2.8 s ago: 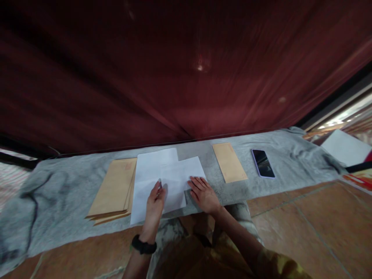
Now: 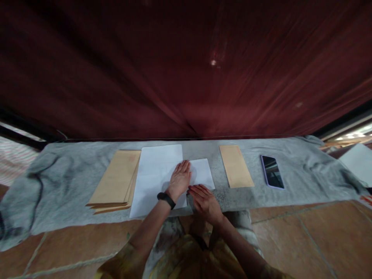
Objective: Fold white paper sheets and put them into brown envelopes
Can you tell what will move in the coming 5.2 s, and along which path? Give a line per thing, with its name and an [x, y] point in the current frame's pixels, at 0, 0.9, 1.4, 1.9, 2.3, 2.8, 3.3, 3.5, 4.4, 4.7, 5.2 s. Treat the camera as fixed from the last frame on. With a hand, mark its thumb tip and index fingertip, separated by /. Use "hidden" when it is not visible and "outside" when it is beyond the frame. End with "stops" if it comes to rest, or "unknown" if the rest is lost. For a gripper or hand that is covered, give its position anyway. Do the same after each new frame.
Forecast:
folded white paper sheet: [191, 176] [190, 176] [191, 176] [190, 175] [190, 176] [190, 176] [190, 179] [188, 178] [198, 178] [194, 186] [195, 178]
left hand: [190, 173]/[191, 165] [187, 186]/[193, 177] [188, 173]/[192, 166] [187, 191]/[193, 184] [184, 186]/[189, 176] [189, 169]/[191, 159] [187, 166]/[188, 163] [186, 168]/[188, 164] [182, 178]/[186, 178] [179, 199]/[188, 193] [181, 184]/[177, 172]
right hand: [195, 200]/[186, 192] [195, 202]/[187, 198] [196, 202]/[188, 197] [196, 202]/[188, 197] [196, 203]/[188, 196] [200, 209]/[190, 201] [201, 210]/[191, 202] [200, 209]/[191, 201] [216, 182]/[209, 175] [214, 195]/[205, 188] [211, 185]/[210, 179]

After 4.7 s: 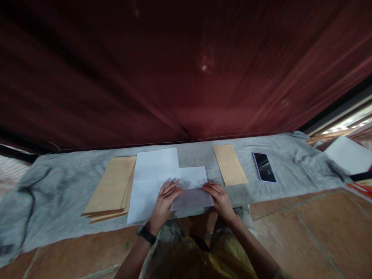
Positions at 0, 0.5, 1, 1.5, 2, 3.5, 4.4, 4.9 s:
folded white paper sheet: [191, 187] [191, 179] [191, 177] [192, 177] [191, 178] [192, 178] [192, 179] [203, 175]
left hand: [177, 201]/[185, 194] [178, 186]/[173, 175] [178, 184]/[175, 172] [193, 191]/[195, 180] [197, 200]/[200, 186] [196, 185]/[198, 174] [182, 187]/[180, 176] [190, 187]/[188, 176]
right hand: [210, 194]/[201, 188] [207, 185]/[206, 180] [206, 182]/[208, 173] [206, 183]/[205, 175] [193, 185]/[190, 176] [202, 185]/[200, 174] [202, 172]/[200, 166] [215, 173]/[213, 174]

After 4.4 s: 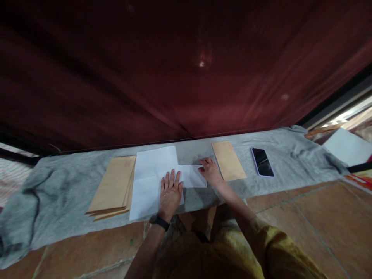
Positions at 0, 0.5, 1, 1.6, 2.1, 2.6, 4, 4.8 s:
folded white paper sheet: [191, 176] [201, 171] [192, 184] [190, 180] stops
left hand: [181, 184]/[180, 173] [189, 183]/[186, 173] [189, 188]/[188, 184] [180, 174]/[179, 170] [190, 191]/[190, 179] [192, 199]/[190, 184] [184, 187]/[180, 175] [180, 186]/[176, 174]
right hand: [201, 169]/[199, 163] [213, 170]/[211, 170] [196, 196]/[192, 186] [204, 177]/[204, 182] [206, 178]/[207, 181] [193, 185]/[188, 177] [200, 183]/[198, 172] [195, 179]/[194, 168]

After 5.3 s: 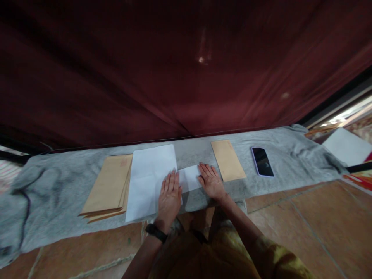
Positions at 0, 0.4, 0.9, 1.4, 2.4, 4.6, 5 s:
folded white paper sheet: [188, 178] [187, 179] [187, 179] [189, 178] [185, 179] [187, 178] [186, 169]
left hand: [182, 189]/[180, 175] [193, 204]/[191, 188] [183, 190]/[182, 178] [183, 177]/[182, 168] [174, 175]/[174, 179] [177, 177]/[175, 177] [182, 177]/[176, 181]
right hand: [199, 178]/[198, 167] [199, 178]/[198, 166] [199, 178]/[198, 167] [199, 178]/[198, 167] [202, 176]/[201, 166] [196, 191]/[195, 192] [199, 180]/[199, 184]

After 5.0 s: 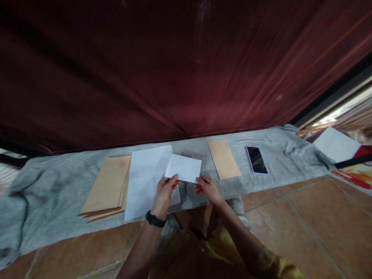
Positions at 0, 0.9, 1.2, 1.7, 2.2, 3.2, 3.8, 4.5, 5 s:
folded white paper sheet: [184, 168] [187, 173] [188, 173] [188, 172] [188, 172] [187, 173] [187, 172] [188, 174] [188, 180]
left hand: [179, 175]/[174, 180] [194, 193]/[195, 180] [189, 193]/[191, 179] [183, 195]/[176, 181] [192, 192]/[194, 181] [192, 189]/[188, 175] [183, 177]/[178, 166] [193, 187]/[193, 176] [202, 197]/[195, 180]
right hand: [196, 178]/[196, 182] [203, 177]/[201, 179] [185, 190]/[183, 177] [193, 195]/[193, 180] [200, 190]/[196, 179] [195, 181]/[196, 167] [196, 181]/[196, 168] [200, 171]/[197, 161] [202, 178]/[198, 179]

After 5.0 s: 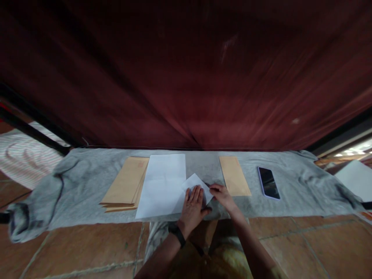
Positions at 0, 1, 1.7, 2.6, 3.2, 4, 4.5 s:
folded white paper sheet: [197, 190] [204, 186] [204, 185] [204, 187] stops
left hand: [210, 210]/[204, 191] [194, 187]/[192, 183] [195, 192]/[195, 183] [200, 209]/[194, 195] [201, 193]/[200, 182] [118, 193]/[116, 194] [125, 194]/[116, 193]
right hand: [211, 190]/[207, 191] [214, 185]/[214, 189] [206, 195]/[204, 185] [214, 196]/[212, 185] [205, 194]/[204, 182] [198, 197]/[199, 183] [199, 196]/[199, 184]

